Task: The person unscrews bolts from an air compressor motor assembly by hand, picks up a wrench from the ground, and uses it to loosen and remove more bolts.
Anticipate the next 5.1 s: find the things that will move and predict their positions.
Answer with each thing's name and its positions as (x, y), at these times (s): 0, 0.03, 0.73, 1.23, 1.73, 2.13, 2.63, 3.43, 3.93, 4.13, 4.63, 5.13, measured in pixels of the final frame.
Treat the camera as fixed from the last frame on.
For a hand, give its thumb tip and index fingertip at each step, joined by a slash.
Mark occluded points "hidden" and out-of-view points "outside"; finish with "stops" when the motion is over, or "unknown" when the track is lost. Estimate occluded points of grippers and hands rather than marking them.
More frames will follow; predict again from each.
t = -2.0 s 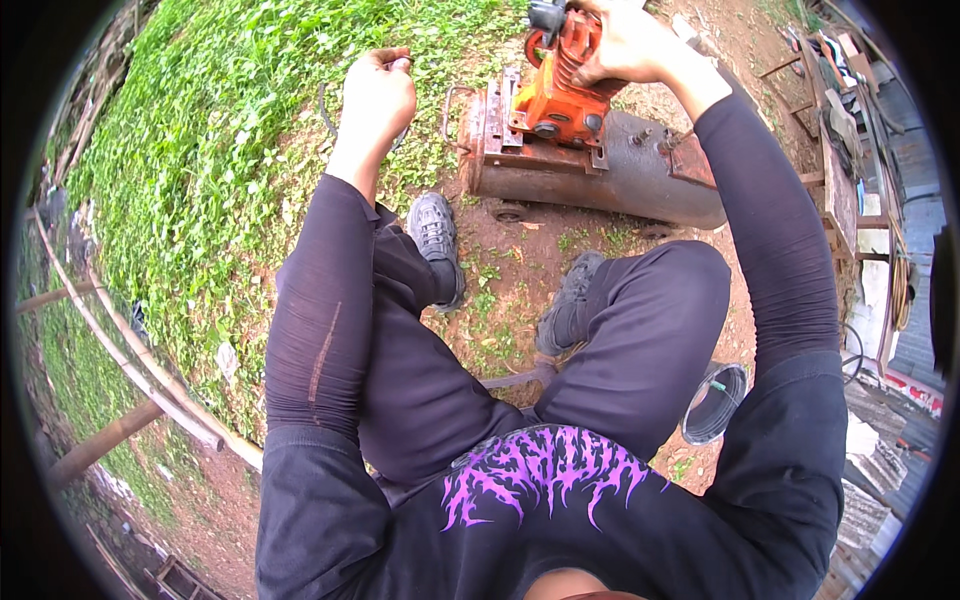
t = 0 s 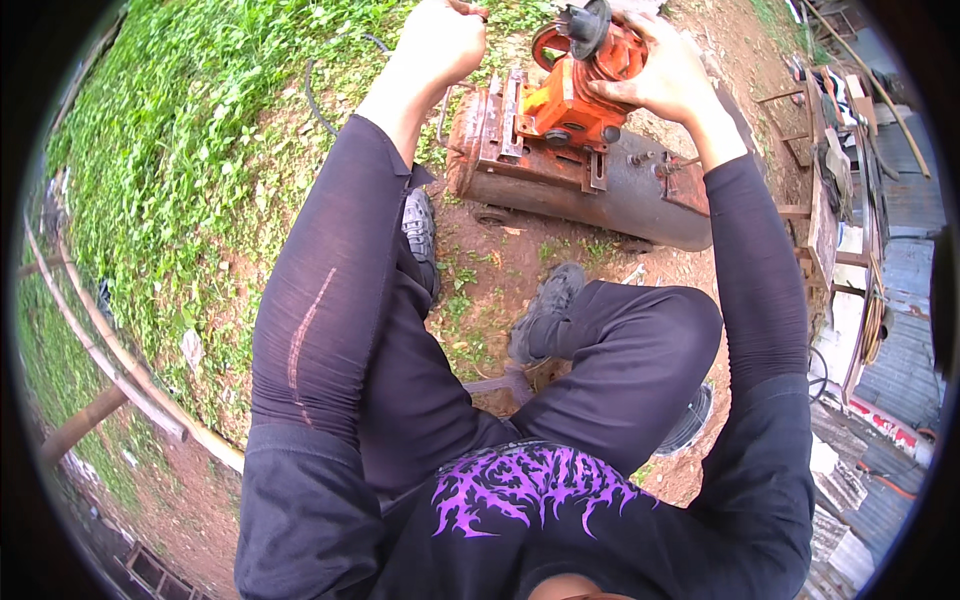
small metal bolt: hidden hidden hidden hidden hidden (463, 26) (474, 18) (491, 49) (481, 122) (500, 120) (517, 128) (516, 129)
left hand: (473, 13)/(474, 16) (473, 14)/(473, 15) (479, 19)/(478, 19) (466, 19)/(465, 17) (483, 21)/(478, 18) (459, 24)/(465, 22) (471, 15)/(473, 15) (488, 42)/(488, 46) (481, 126)/(479, 120) (493, 127)/(494, 117) (508, 133)/(517, 123) (512, 132)/(510, 122)
right hand: (604, 83)/(620, 10) (606, 84)/(623, 11) (604, 84)/(620, 14) (608, 81)/(616, 16) (602, 84)/(620, 18) (663, 10)/outside (720, 100)/(709, 89) (676, 70)/(670, 59) (683, 54)/(673, 51) (678, 52)/(667, 49) (670, 51)/(665, 45) (660, 51)/(666, 44)

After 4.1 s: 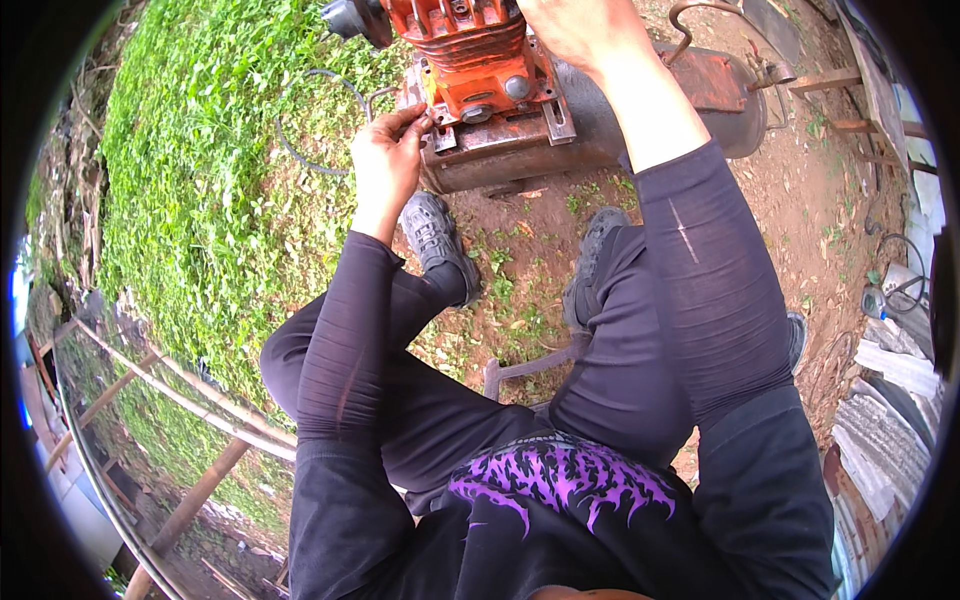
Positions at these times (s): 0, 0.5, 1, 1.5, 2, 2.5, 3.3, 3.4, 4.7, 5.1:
left hand: (424, 122)/(424, 110) (434, 124)/(440, 109) (438, 122)/(434, 111) (436, 120)/(425, 109) (439, 118)/(430, 107) (437, 115)/(431, 108) (491, 143)/(502, 144) (480, 142)/(493, 144) (342, 111)/(328, 91) (350, 139)/(339, 121)
right hand: outside outside outside outside outside outside outside outside (508, 168)/(511, 156) (830, 145)/(820, 126)

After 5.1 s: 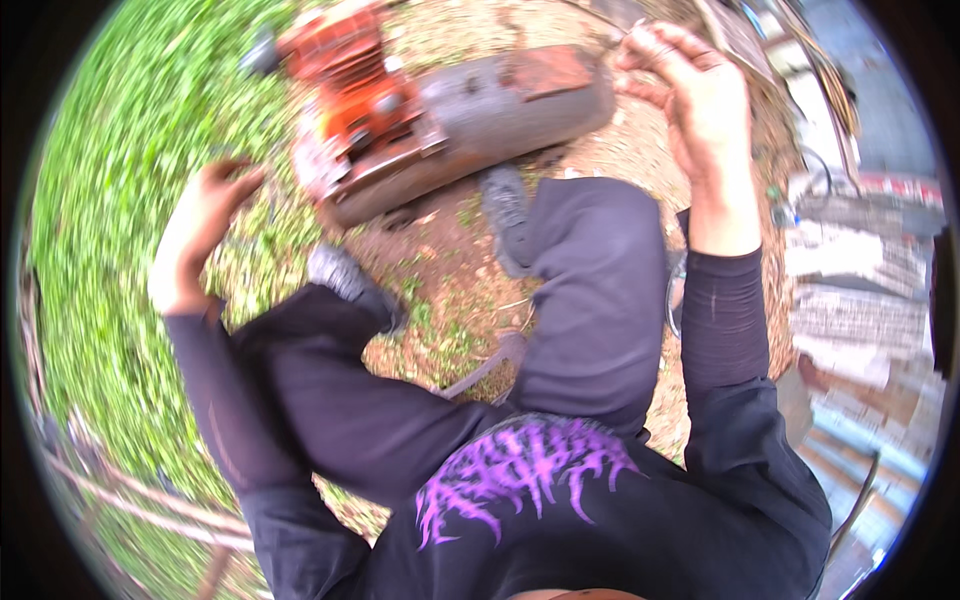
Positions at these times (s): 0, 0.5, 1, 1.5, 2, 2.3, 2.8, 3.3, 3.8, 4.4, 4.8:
left hand: (258, 174)/(246, 167) (151, 302)/(151, 294) (145, 305)/(154, 299) (146, 306)/(156, 304) (143, 305)/(155, 306) (142, 312)/(154, 312) (150, 312)/(161, 315) stops
right hand: (639, 49)/(631, 43) (605, 216)/(597, 221) (550, 205)/(555, 206) (554, 204)/(555, 203) (596, 208)/(587, 210) (566, 182)/(569, 181) (580, 185)/(578, 185) (602, 222)/(597, 221) (595, 243)/(589, 237) (606, 237)/(601, 233) (590, 193)/(587, 196)

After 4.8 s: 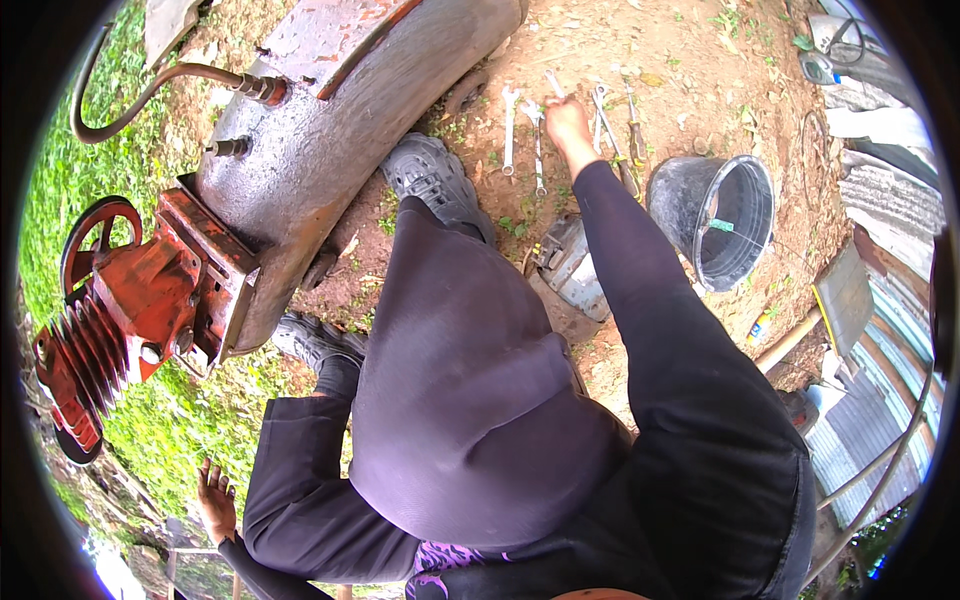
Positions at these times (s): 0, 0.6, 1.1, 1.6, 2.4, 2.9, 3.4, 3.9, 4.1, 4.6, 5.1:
small metal nut: (550, 202) (440, 283) (273, 419) (248, 361) (238, 309) (238, 297) (233, 305) hidden hidden hidden hidden
left hand: (195, 472)/(205, 458) (148, 502)/(151, 487) (279, 363)/(298, 337) (260, 343)/(274, 350) (243, 317)/(247, 308) (238, 308)/(241, 291) (227, 316)/(230, 312) (230, 310)/(232, 309) (232, 302)/(232, 303) (231, 296)/(234, 297) (235, 298)/(239, 298)
right hand: (552, 104)/(551, 107) (578, 108)/(567, 109) (264, 425)/(268, 395) (241, 387)/(238, 366) (225, 340)/(213, 316) (232, 305)/(235, 281) (228, 294)/(228, 276) (226, 289)/(227, 273) (228, 292)/(225, 276) (92, 449)/(55, 424) unknown

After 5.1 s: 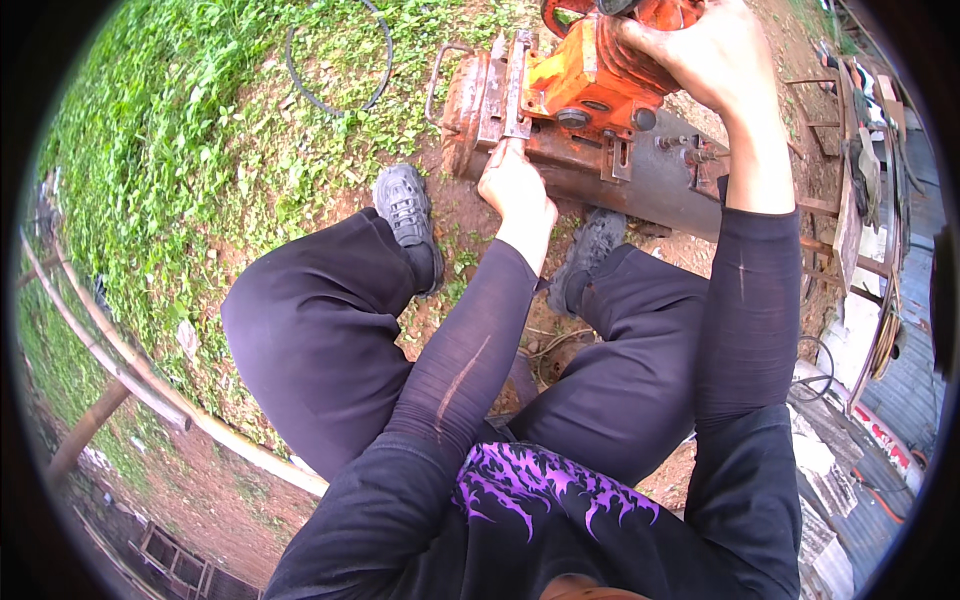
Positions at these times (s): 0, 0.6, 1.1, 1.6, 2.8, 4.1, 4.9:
left hand: (512, 138)/(515, 143) (512, 141)/(515, 140) (508, 142)/(505, 134) (507, 144)/(506, 138) (517, 115)/(508, 122) (470, 113)/(476, 114) (504, 114)/(493, 113)
right hand: (637, 22)/outside (638, 30)/outside (639, 32)/outside (757, 87)/(735, 97) (608, 227)/(606, 217) (692, 204)/(689, 198) (715, 201)/(707, 191)

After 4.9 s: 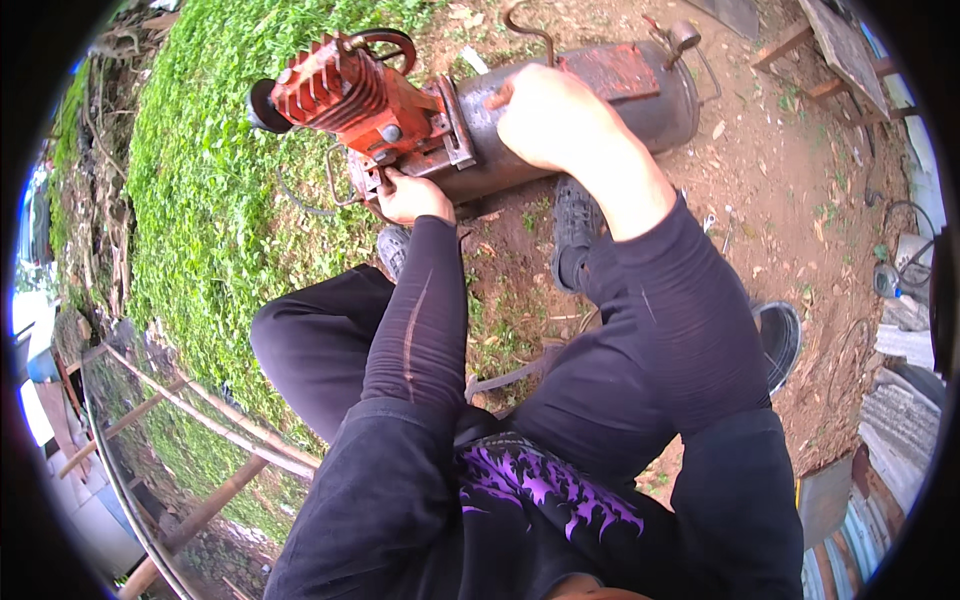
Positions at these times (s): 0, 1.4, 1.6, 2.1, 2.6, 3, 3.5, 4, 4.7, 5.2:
left hand: (389, 169)/(389, 171) (412, 176)/(403, 175) (412, 174)/(402, 174) (412, 186)/(404, 151) (410, 181)/(407, 167) (411, 181)/(408, 168) (413, 180)/(408, 169) (424, 177)/(418, 168) (427, 177)/(417, 166) (420, 183)/(417, 154)
right hand: (511, 122)/(511, 118) (503, 120)/(509, 121) (502, 123)/(510, 122) (503, 134)/(512, 134) (498, 144)/(505, 146) (505, 147)/(512, 149) (505, 146)/(512, 146) (525, 141)/(533, 148) (504, 146)/(508, 116) (499, 137)/(495, 103)

